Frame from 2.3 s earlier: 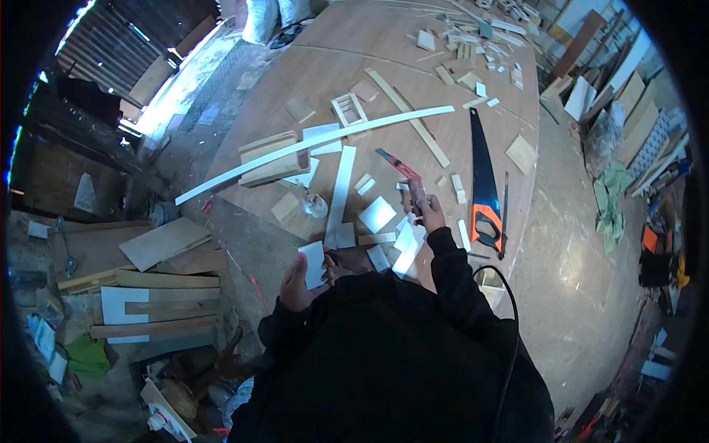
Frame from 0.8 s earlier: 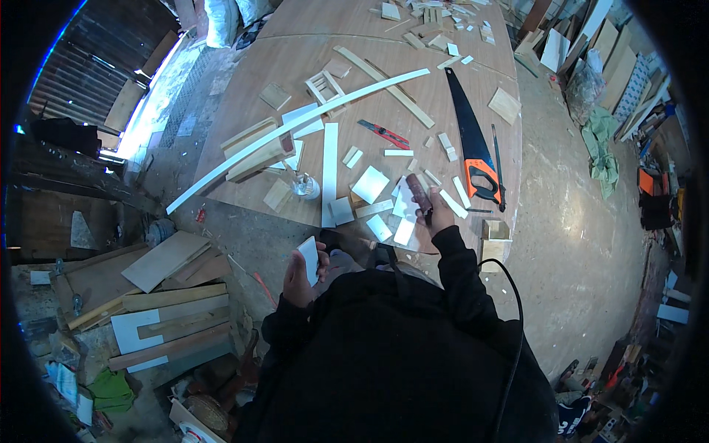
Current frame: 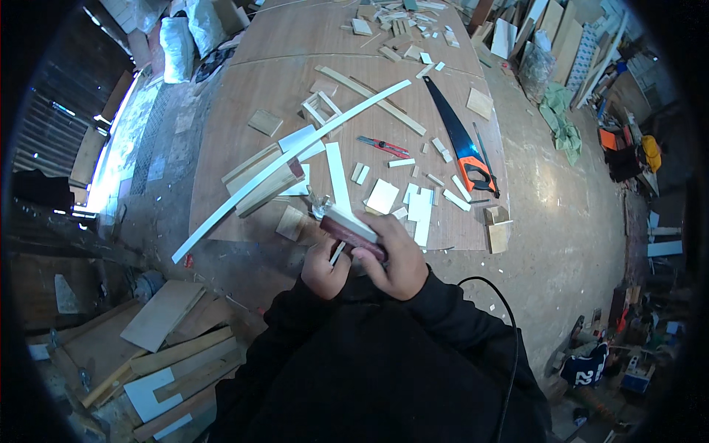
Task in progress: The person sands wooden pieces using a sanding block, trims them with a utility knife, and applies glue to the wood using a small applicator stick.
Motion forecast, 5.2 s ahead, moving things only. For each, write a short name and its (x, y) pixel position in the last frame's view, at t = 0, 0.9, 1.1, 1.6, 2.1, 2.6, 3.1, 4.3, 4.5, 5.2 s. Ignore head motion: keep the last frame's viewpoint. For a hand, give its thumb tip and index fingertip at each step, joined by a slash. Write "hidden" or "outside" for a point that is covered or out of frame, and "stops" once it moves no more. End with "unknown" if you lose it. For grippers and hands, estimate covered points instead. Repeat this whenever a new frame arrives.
small white-faced wooden panel: (337, 253) (330, 234) (331, 239) (324, 241) (349, 244) (352, 227) (374, 219) (389, 224) (390, 217) (395, 222)
sanding block with reddish-brown sandpaper: (352, 231) (369, 210) (422, 194) (413, 194) (411, 208) stops
red utility knife: (384, 146) (384, 146) (384, 146) (384, 146) (383, 146) (394, 119) (453, 186) (469, 209) (477, 209) (480, 224)
left hand: (345, 250)/(348, 239) (341, 239)/(350, 242) (329, 219)/(352, 233) (313, 222)/(339, 227) (364, 238)/(341, 241) (375, 222)/(346, 216) (389, 213)/(376, 209) (401, 202)/(393, 213) (399, 198)/(391, 212) (402, 204)/(393, 220)
right hand: (359, 254)/(363, 213) (377, 229)/(385, 203) (423, 205)/(432, 193) (411, 201)/(415, 184) (393, 160)/(392, 147) (399, 137)/(393, 129) (448, 209)/(428, 181) (464, 220)/(449, 195) (471, 222)/(456, 197) (474, 229)/(456, 207)

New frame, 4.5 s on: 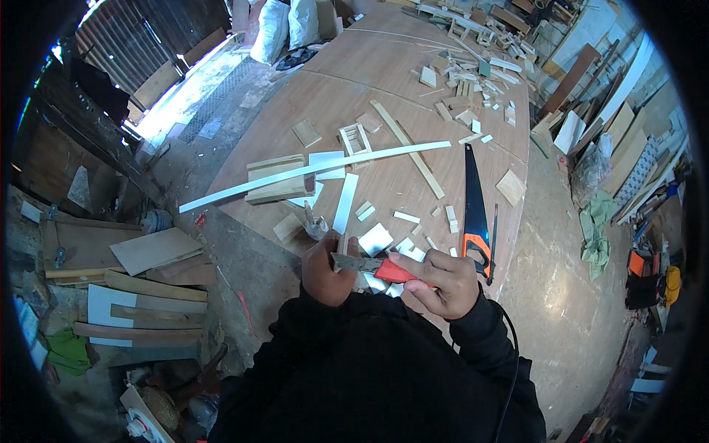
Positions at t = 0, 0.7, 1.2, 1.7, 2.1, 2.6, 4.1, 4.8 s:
small white-faced wooden panel: (341, 251) (343, 258) (330, 258) (324, 269) (322, 271) (320, 289) (242, 205) (239, 201)
red utility knife: (388, 270) (381, 287) (367, 289) (389, 292) (343, 316) (339, 265) (289, 164) (161, 188)
left hand: (356, 239)/(346, 249) (355, 245)/(343, 256) (343, 248)/(335, 258) (341, 257)/(335, 269) (336, 259)/(328, 267) (327, 265)/(322, 268) (260, 201)/(266, 206) (250, 199)/(246, 207)
right hand: (406, 287)/(399, 257) (406, 294)/(395, 266) (389, 296)/(381, 268) (426, 288)/(418, 255) (388, 314)/(376, 285) (373, 274)/(369, 247) (353, 202)/(358, 179) (250, 247)/(257, 216)

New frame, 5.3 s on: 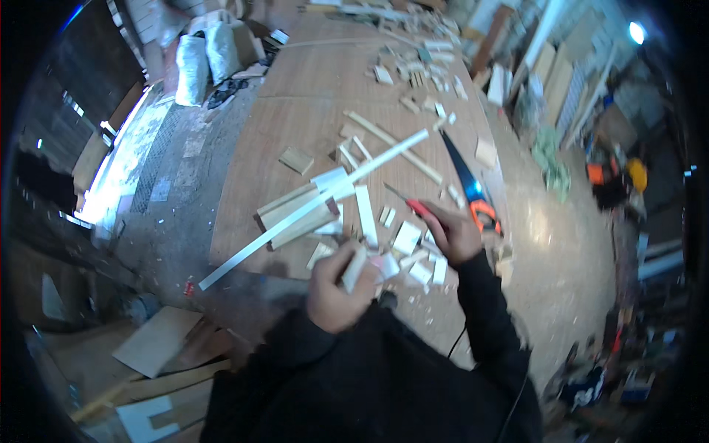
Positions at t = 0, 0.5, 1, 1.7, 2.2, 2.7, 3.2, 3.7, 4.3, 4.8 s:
small white-faced wooden panel: (353, 269) (350, 247) (368, 252) (407, 249) (406, 237) (369, 222) (381, 230) (403, 234) (393, 231) (459, 297)
red utility knife: (415, 206) (429, 232) (438, 237) (460, 256) (449, 237) (418, 214) (426, 226) (461, 167) (448, 239) (426, 176)
left hand: (372, 261)/(365, 268) (352, 245)/(360, 238) (384, 253)/(373, 236) (417, 239)/(410, 242) (415, 225)/(407, 230) (377, 220)/(372, 214) (389, 224)/(382, 220) (420, 221)/(412, 223) (403, 221)/(394, 225) (463, 268)/(463, 262)
right hand: (428, 218)/(425, 203) (446, 246)/(435, 222) (452, 249)/(442, 228) (477, 265)/(466, 240) (468, 245)/(458, 221) (440, 229)/(432, 205) (446, 237)/(439, 212) (470, 178)/(464, 163) (469, 251)/(456, 222) (443, 187)/(438, 170)

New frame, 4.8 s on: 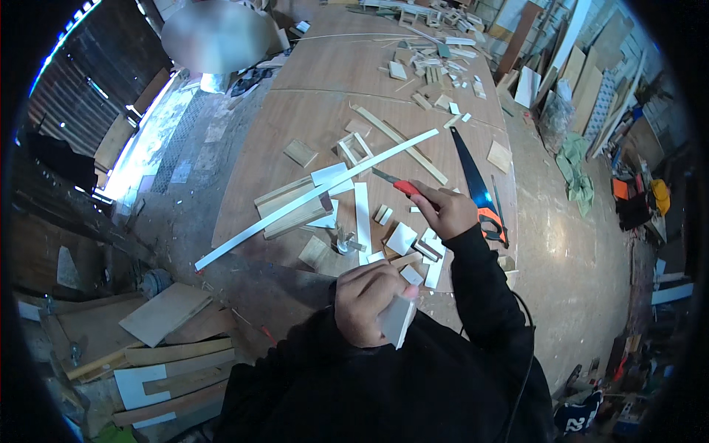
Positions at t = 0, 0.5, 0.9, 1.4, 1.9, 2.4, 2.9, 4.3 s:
small white-faced wooden panel: (398, 320) (347, 241) (352, 247) (340, 242) (345, 250) (324, 240) (345, 244) (337, 240)
red utility knife: (404, 187) (397, 256) (399, 251) (427, 205) (394, 259) (439, 212) (420, 235) (381, 255)
left hand: (410, 291)/(408, 285) (361, 229)/(348, 229) (360, 240)/(349, 233) (356, 229)/(355, 241) (363, 239)/(353, 237) (343, 236)/(344, 251) (339, 231)/(359, 225) (356, 227)/(341, 234)
right hand: (421, 200)/(419, 181) (421, 269)/(412, 237) (422, 264)/(415, 233) (439, 222)/(434, 195) (415, 276)/(408, 241) (450, 228)/(439, 202) (439, 248)/(421, 225) (403, 274)/(399, 240)

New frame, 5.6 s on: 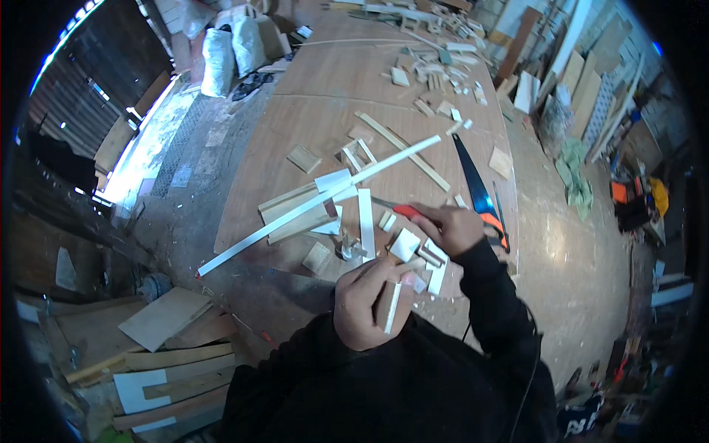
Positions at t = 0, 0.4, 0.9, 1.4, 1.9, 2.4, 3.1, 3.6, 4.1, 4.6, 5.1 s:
small white-faced wooden panel: (389, 307) (347, 245) (346, 257) (346, 264) (332, 274) (306, 280) (336, 296) (336, 269) (364, 272) (378, 263) (388, 254)
red utility knife: (403, 209) (445, 220) (423, 236) (415, 257) (371, 303) (341, 306) (375, 301) (372, 261) (478, 190) (445, 250) (431, 263)
left hand: (407, 277)/(393, 286) (366, 236)/(358, 255) (360, 246)/(354, 269) (326, 231)/(356, 243) (314, 238)/(338, 252) (292, 240)/(309, 261) (317, 256)/(342, 267) (310, 233)/(336, 244) (346, 249)/(348, 253) (392, 251)/(389, 249) (415, 244)/(405, 250)
right hand: (421, 223)/(418, 206) (463, 232)/(446, 212) (441, 251)/(426, 224) (432, 264)/(416, 243) (386, 322)/(380, 290) (358, 322)/(348, 297) (384, 320)/(384, 289) (384, 279)/(386, 247) (487, 206)/(472, 189) (462, 266)/(453, 230) (449, 273)/(439, 244)

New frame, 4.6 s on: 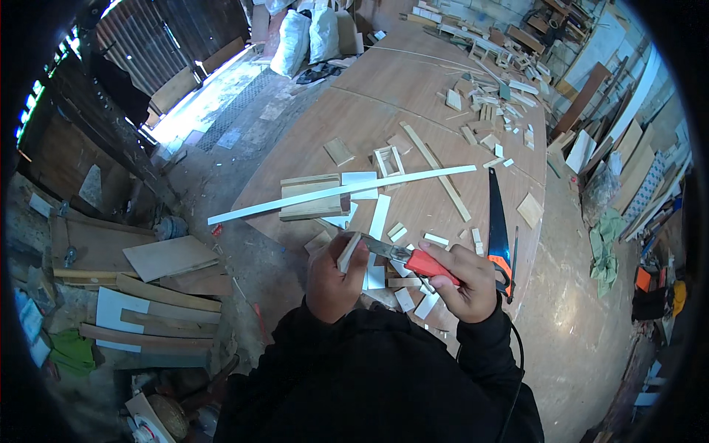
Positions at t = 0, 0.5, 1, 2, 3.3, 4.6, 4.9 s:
small white-faced wooden panel: (348, 254) (358, 247) (354, 244) (347, 244) (334, 240) (304, 258) (305, 254)
red utility knife: (414, 260) (395, 268) (454, 211) (448, 209) (411, 227) (382, 270) (392, 274)
left hand: (365, 246)/(365, 245) (388, 246)/(378, 249) (388, 238)/(369, 253) (366, 239)/(353, 244) (347, 226)/(358, 230) (301, 250)/(309, 249) (293, 244)/(300, 251)
right hand: (427, 283)/(430, 243) (412, 285)/(409, 251) (457, 229)/(459, 202) (453, 225)/(454, 200) (423, 242)/(417, 218) (376, 278)/(386, 275) (386, 287)/(398, 283)

